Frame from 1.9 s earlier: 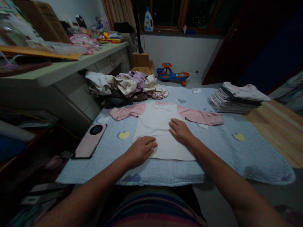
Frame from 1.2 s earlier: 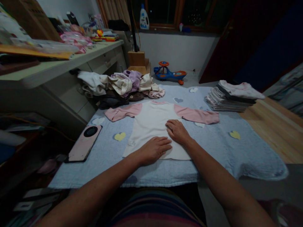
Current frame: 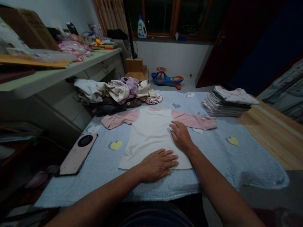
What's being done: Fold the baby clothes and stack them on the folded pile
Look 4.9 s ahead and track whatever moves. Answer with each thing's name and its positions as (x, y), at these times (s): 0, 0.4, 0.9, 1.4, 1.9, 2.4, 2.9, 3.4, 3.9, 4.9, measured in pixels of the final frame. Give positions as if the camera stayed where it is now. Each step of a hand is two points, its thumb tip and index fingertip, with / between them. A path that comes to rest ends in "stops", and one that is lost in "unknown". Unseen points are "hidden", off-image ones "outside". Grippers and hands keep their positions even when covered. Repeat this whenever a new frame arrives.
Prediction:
left hand: (171, 175)/(180, 165) (172, 179)/(179, 166) (172, 179)/(180, 166) (163, 159)/(168, 156) (144, 151)/(147, 140) (143, 146)/(146, 137) (150, 158)/(153, 148) (159, 162)/(162, 147) (154, 156)/(158, 144) (156, 167)/(159, 149)
right hand: (171, 131)/(168, 127) (164, 138)/(163, 129) (158, 143)/(152, 136) (155, 136)/(149, 129) (158, 131)/(156, 123) (159, 137)/(157, 131) (161, 154)/(159, 140) (163, 156)/(160, 142) (161, 164)/(159, 144) (165, 164)/(162, 146)

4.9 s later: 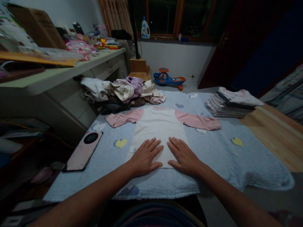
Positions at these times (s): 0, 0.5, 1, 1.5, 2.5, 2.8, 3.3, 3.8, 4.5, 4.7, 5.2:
left hand: (161, 165)/(164, 148) (157, 143)/(159, 137) (153, 126)/(152, 123) (156, 123)/(158, 122) (157, 124)/(159, 122) (157, 123)/(154, 116) (158, 116)/(157, 113) (160, 117)/(158, 111) (157, 117)/(154, 111) (158, 117)/(154, 111) (153, 114)/(148, 109)
right hand: (169, 163)/(166, 144) (166, 145)/(162, 138) (166, 121)/(165, 120) (163, 123)/(163, 116) (164, 118)/(163, 114) (164, 119)/(164, 114) (167, 116)/(165, 114) (164, 118)/(166, 112) (161, 119)/(163, 112) (160, 118)/(165, 110) (164, 116)/(166, 111)

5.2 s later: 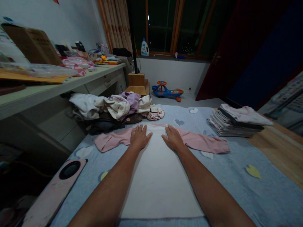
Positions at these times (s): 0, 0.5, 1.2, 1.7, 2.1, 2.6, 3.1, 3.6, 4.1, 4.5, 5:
left hand: (151, 133)/(145, 126) (151, 135)/(152, 129) (154, 136)/(150, 126) (151, 134)/(146, 126) (151, 134)/(146, 127) (155, 137)/(156, 131) (156, 136)/(153, 129) (154, 136)/(157, 132) (157, 138)/(157, 132) (158, 138)/(159, 132) (160, 132)/(159, 132)
right hand: (163, 136)/(165, 128) (164, 135)/(168, 127) (178, 130)/(178, 127) (176, 130)/(173, 125) (164, 136)/(168, 128) (161, 137)/(160, 130) (159, 137)/(161, 128) (161, 137)/(158, 133) (160, 137)/(159, 129) stops

